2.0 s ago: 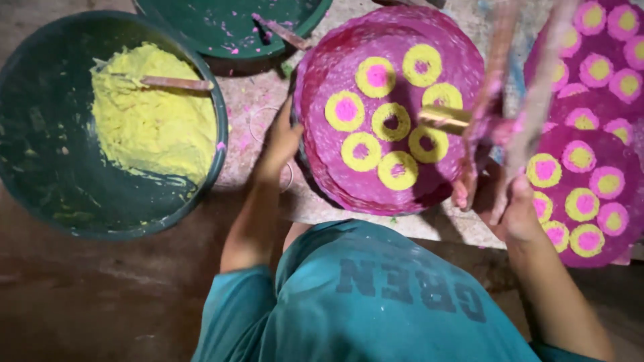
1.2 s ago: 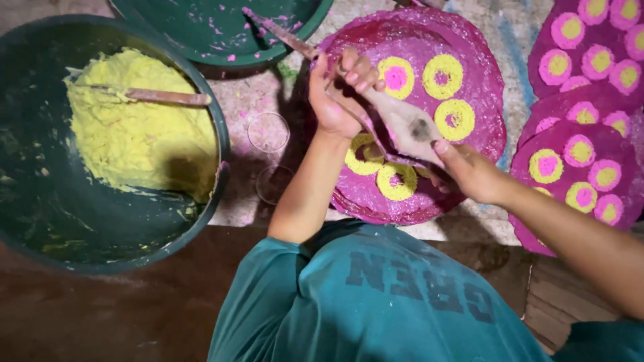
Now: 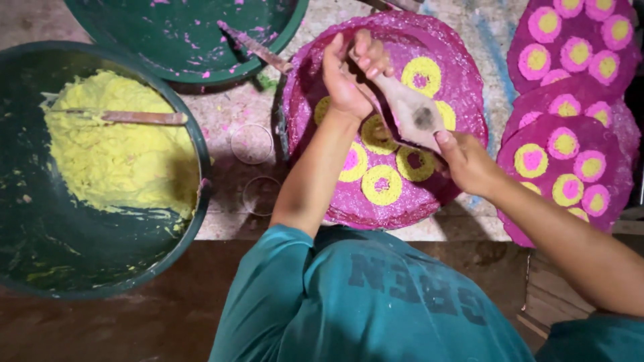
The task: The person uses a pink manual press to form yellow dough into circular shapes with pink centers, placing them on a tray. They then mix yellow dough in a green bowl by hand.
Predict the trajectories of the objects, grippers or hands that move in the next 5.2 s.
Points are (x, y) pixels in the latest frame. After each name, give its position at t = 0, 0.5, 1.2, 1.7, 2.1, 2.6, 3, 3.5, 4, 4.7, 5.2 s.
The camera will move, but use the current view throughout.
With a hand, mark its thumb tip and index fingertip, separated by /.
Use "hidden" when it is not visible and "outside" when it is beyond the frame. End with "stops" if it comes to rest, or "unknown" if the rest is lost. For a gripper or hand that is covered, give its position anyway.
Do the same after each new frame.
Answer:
wooden dough press with brass nozzle: (411, 113) (420, 128) (427, 148) (462, 133) (456, 130) (480, 102) (467, 103) (485, 84) (531, 67) (233, 228) (63, 344)
left hand: (342, 38)/(359, 59) (346, 52)/(363, 68) (360, 81)/(374, 96) (404, 62)/(415, 74) (397, 62)/(406, 75) (424, 17)/(434, 33) (419, 25)/(425, 40) (421, 47)/(443, 77) (411, 119)/(432, 89) (240, 263)/(224, 225) (72, 316)/(87, 289)
right hand: (447, 129)/(447, 161) (454, 148)/(444, 181) (457, 167)/(458, 192) (496, 152)/(492, 185) (483, 149)/(477, 169) (514, 126)/(502, 152) (498, 119)/(493, 128) (517, 112)/(504, 134) (538, 110)/(519, 131) (303, 254)/(304, 219) (82, 334)/(134, 286)

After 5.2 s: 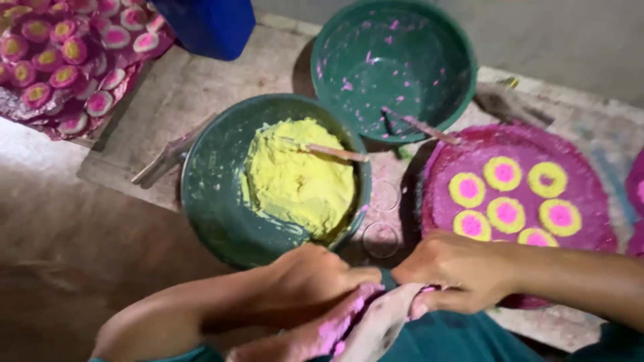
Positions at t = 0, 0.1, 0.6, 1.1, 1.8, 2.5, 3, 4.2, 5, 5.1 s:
wooden dough press with brass nozzle: (362, 324) (354, 299) (329, 182) (305, 159) (358, 183) (355, 186) (365, 184) (377, 160) (387, 192) (382, 194)
thin spatula smeared with pink dough: (421, 126) (421, 126) (421, 126) (397, 104) (429, 170) (465, 157) (454, 147) (424, 159) (459, 160) (469, 139)
left hand: (364, 305)/(368, 288) (343, 283)/(345, 264) (306, 210)/(315, 215) (303, 194)/(302, 192) (349, 215)/(346, 194) (345, 195)/(340, 184) (346, 226)/(355, 166) (368, 216)/(385, 181) (355, 234)/(379, 222) (352, 236)/(369, 231)
right hand: (421, 314)/(424, 295) (419, 295)/(422, 282) (408, 114)/(399, 108) (409, 117)/(410, 115) (471, 184)/(451, 172) (509, 173)/(471, 156) (501, 174)/(457, 149) (428, 165)/(417, 142) (477, 164)/(459, 147) (498, 150)/(485, 133)

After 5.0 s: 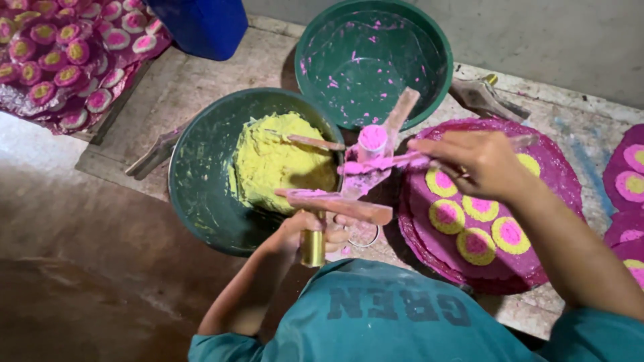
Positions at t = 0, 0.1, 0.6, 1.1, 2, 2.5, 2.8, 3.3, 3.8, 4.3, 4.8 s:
wooden dough press with brass nozzle: (350, 186) (347, 188) (339, 198) (324, 161) (300, 134) (301, 134) (297, 134) (306, 134) (317, 136) (293, 106) (259, 80)
thin spatula smeared with pink dough: (423, 156) (428, 135) (430, 175) (418, 197) (371, 134) (365, 132) (356, 175) (359, 166) (364, 156) (321, 121) (330, 113)
left hand: (316, 227)/(342, 216) (315, 229)/(334, 224) (312, 243)/(335, 231) (313, 204)/(323, 192) (303, 142)/(287, 114) (321, 149)/(317, 126) (320, 145)/(310, 116) (327, 145)/(283, 104) (316, 152)/(283, 104) (304, 115)/(283, 81) (276, 103)/(257, 69)
right hand: (436, 160)/(417, 143) (451, 147)/(436, 129) (456, 193)/(435, 164) (436, 211)/(415, 186) (400, 171)/(383, 143) (389, 163)/(382, 139) (380, 189)/(366, 168) (376, 187)/(363, 166) (381, 169)/(364, 153) (339, 144)/(338, 149) (343, 144)/(338, 123)

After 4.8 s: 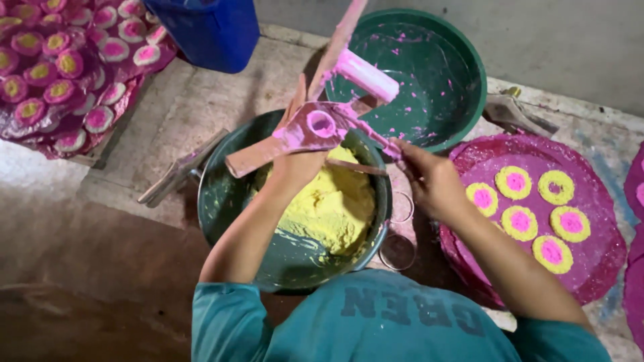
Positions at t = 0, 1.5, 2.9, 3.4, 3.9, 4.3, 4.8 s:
wooden dough press with brass nozzle: (320, 111) (311, 93) (550, 246) outside outside outside outside
thin spatula smeared with pink dough: (377, 138) (361, 159) (427, 137) stops
left hand: (336, 133)/(318, 100) (328, 121)/(300, 60) (461, 268)/(468, 244) (619, 287)/(626, 266) (638, 119)/(631, 140) (620, 125)/(613, 143) (616, 147)/(608, 165)
right hand: (403, 174)/(398, 153) (378, 180)/(373, 154) (549, 284)/(567, 254) outside/(609, 268) outside outside outside

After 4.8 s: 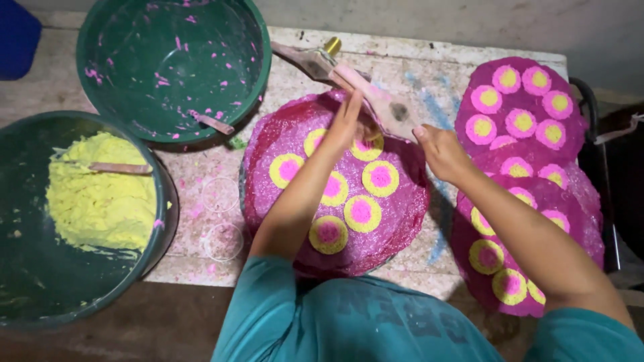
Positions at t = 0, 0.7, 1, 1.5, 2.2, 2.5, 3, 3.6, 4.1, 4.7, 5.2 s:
wooden dough press with brass nozzle: (389, 111) (456, 95) (420, 105) (392, 85) (408, 97) stops
pink round sheet with yellow dough rings: (334, 186) (334, 186) (334, 186) (334, 186) (334, 186) (334, 186) (334, 186) (334, 186) (334, 186) (342, 162) (348, 180)
left hand: (356, 90)/(367, 107) (325, 118)/(321, 81) (257, 170)/(252, 142) (220, 216)/(219, 198) (227, 214)/(228, 198) (236, 204)/(236, 204) (230, 211)/(229, 193) (247, 206)/(242, 187) (262, 185)/(255, 162) (275, 184)/(276, 159) (286, 167)/(299, 136)
right hand: (417, 127)/(422, 142) (472, 129)/(452, 143) (435, 131)/(447, 128) (397, 114)/(398, 105) (373, 138)/(372, 134) (373, 143)/(375, 136) (384, 146)/(370, 136) (434, 150)/(426, 134) (434, 208)/(432, 196) (417, 158)/(421, 157) (441, 161)/(446, 158)

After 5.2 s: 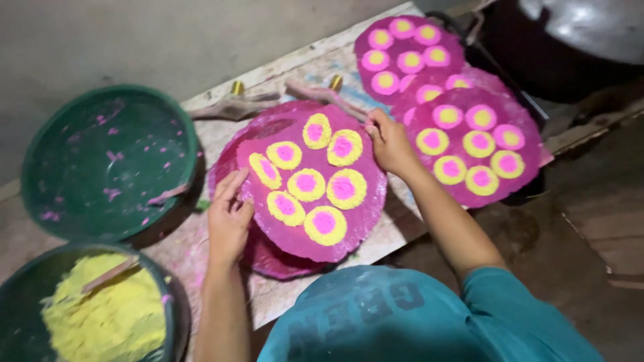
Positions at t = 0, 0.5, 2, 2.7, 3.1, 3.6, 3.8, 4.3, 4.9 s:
thin spatula smeared with pink dough: (169, 195) (169, 195) (215, 224) (220, 306) stops
pink round sheet with yellow dough rings: (310, 183) (458, 149) (428, 167) stops
round tray stacked with magenta sheets: (287, 191) (287, 191) (287, 191) (294, 185) (337, 174) (299, 207) (296, 199) (290, 178) (285, 169)
green bowl of yellow dough: (86, 312) (86, 312) outside outside outside outside outside outside (97, 343)
left hand: (252, 201)/(247, 171) (394, 142)/(397, 123) outside outside outside outside outside outside outside
right hand: (369, 126)/(371, 122) (528, 131)/(531, 128) (306, 210)/(302, 204) (348, 227)/(346, 217) (367, 205)/(359, 182) (336, 227)/(334, 207) (334, 232)/(329, 222) (335, 230)/(346, 208) (244, 213)/(248, 185)

